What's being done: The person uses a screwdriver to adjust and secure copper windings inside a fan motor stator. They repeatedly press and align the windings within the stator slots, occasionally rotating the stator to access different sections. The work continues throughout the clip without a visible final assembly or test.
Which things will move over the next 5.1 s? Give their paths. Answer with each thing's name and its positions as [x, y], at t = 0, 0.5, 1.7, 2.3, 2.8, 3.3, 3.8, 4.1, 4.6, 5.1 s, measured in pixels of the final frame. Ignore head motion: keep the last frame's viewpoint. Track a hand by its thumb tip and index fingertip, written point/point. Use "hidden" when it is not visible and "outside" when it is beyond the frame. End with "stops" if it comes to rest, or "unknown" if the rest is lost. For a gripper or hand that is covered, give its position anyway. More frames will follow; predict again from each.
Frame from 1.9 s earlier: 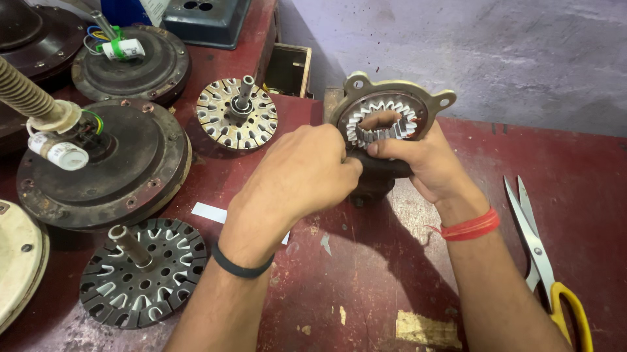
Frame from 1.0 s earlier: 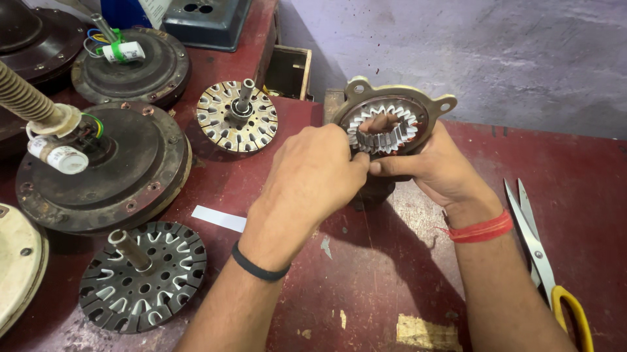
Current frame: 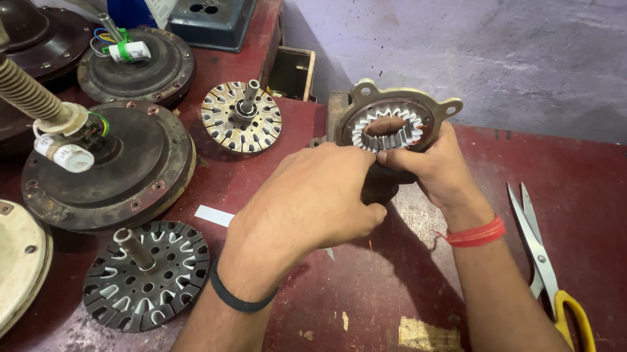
left hand: [370, 212]/[359, 191] [384, 221]/[366, 182] [378, 181]/[360, 172] [358, 161]/[342, 171] [369, 151]/[349, 163] [359, 156]/[346, 166] [358, 158]/[341, 169] [361, 154]/[346, 169] [367, 157]/[350, 177] [367, 151]/[347, 169]
right hand: [383, 159]/[378, 130] [379, 159]/[377, 127] [374, 158]/[375, 122] [371, 161]/[378, 118] [369, 155]/[375, 119] [367, 158]/[378, 129] [369, 157]/[373, 122] [369, 157]/[374, 118] [370, 158]/[373, 125] [369, 155]/[375, 114]

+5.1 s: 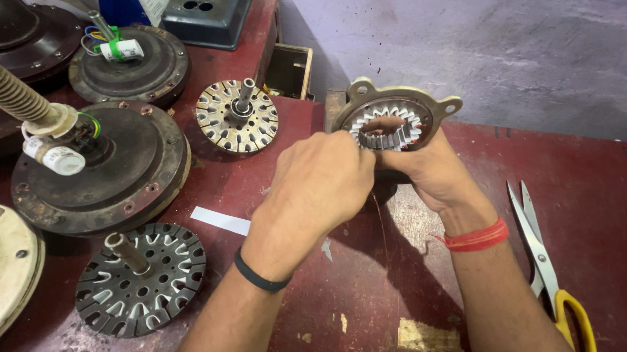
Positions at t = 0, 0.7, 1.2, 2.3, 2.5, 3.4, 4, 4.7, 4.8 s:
thin copper wire: [381, 223] [384, 225] [382, 220] [382, 222] [372, 226] [353, 233] [365, 207] [354, 214] [354, 216]
left hand: [366, 151]/[347, 170] [375, 161]/[355, 169] [369, 153]/[350, 170] [370, 156]/[355, 196] [369, 157]/[351, 189] [343, 187]/[326, 216] [358, 154]/[319, 152] [363, 157]/[359, 126] [361, 157]/[355, 128]
right hand: [368, 155]/[374, 113] [370, 158]/[377, 127] [373, 162]/[377, 121] [376, 162]/[377, 123] [376, 164]/[376, 126] [370, 161]/[374, 122] [369, 160]/[369, 129] [375, 162]/[374, 133] [376, 163]/[375, 132]

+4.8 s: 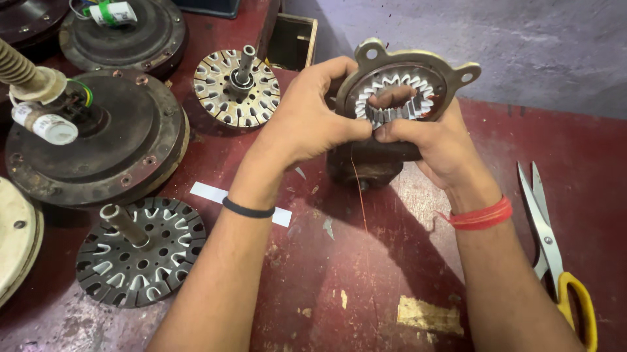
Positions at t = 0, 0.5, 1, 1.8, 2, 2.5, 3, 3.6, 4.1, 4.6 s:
fan motor stator in metal housing: [395, 98] [399, 93] [398, 120] [419, 117] [419, 117] [417, 118] [410, 80] [403, 87] stops
thin copper wire: [360, 191] [365, 184] [372, 199] [400, 213] [392, 217] [382, 211] [375, 181] hidden hidden hidden
left hand: [370, 128]/[364, 96] [371, 127]/[375, 88] [376, 144]/[378, 111] [403, 153]/[402, 113] [398, 149]/[399, 115] [394, 147]/[386, 92] [383, 114]/[387, 70] [378, 119]/[383, 81] [382, 126]/[389, 88] [379, 126]/[386, 83]
right hand: [385, 136]/[385, 101] [387, 130]/[387, 99] [394, 146]/[394, 115] [412, 148]/[409, 122] [414, 148]/[409, 126] [411, 144]/[407, 122] [428, 172]/[466, 142] outside [377, 165]/[374, 168] [370, 163]/[371, 175]

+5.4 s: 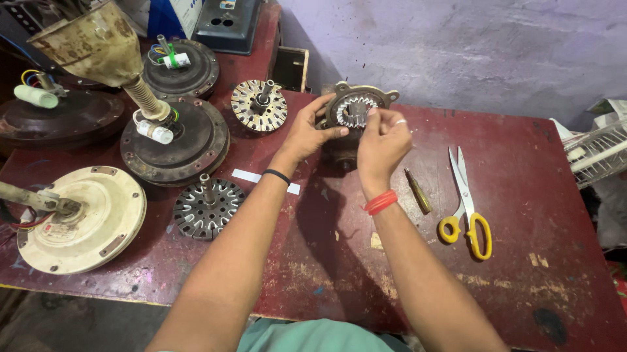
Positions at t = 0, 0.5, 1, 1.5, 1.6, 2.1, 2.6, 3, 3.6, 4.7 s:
left hand: [347, 134]/[338, 96] [347, 131]/[347, 109] [344, 127]/[347, 111] [344, 127]/[347, 108] [344, 128]/[346, 108] [344, 130]/[347, 115] stops
right hand: [374, 104]/[374, 109] [364, 151]/[367, 144] [356, 175]/[351, 175] [354, 144]/[352, 132] [354, 144]/[352, 129] [358, 151]/[354, 134] [364, 194]/[351, 201] [404, 269]/[372, 237] [600, 232]/[454, 215] [423, 235]/[413, 239]

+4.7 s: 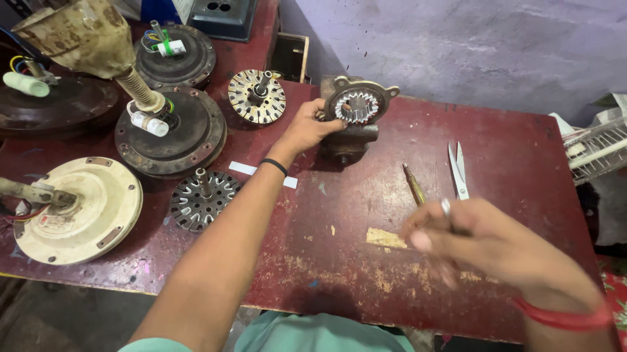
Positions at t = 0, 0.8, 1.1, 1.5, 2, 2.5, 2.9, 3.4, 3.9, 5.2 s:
left hand: [344, 124]/[344, 111] [346, 123]/[345, 111] [349, 126]/[344, 115] [348, 129]/[348, 112] [348, 128]/[345, 113] [344, 122]/[324, 97] [360, 121]/[363, 136] [347, 128]/[348, 134] [352, 115]/[353, 130] [350, 120]/[337, 120]
right hand: [416, 237]/[407, 239] [359, 141]/[358, 147] [374, 122]/[372, 130] [363, 112]/[362, 119] [363, 113]/[363, 120] [369, 125]/[371, 126] [364, 128]/[364, 126] [377, 126]/[398, 113] [364, 121]/[366, 94] [358, 122]/[357, 95]

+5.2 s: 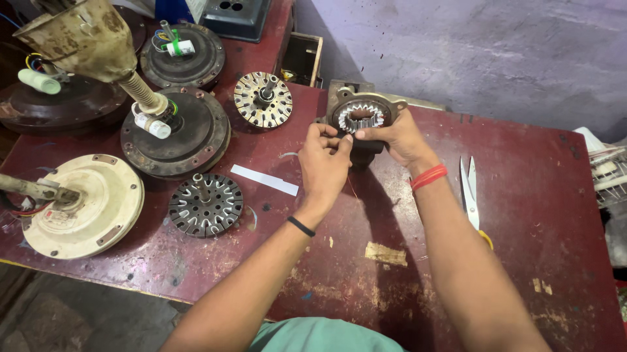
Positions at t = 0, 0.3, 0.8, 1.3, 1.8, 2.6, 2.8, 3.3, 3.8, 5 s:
left hand: [349, 136]/[335, 134] [344, 133]/[335, 131] [346, 131]/[335, 129] [350, 134]/[333, 132] [348, 133]/[348, 139] [346, 142]/[336, 153] [346, 132]/[342, 145] [348, 130]/[350, 154] [351, 129]/[340, 142] [346, 140]/[340, 140]

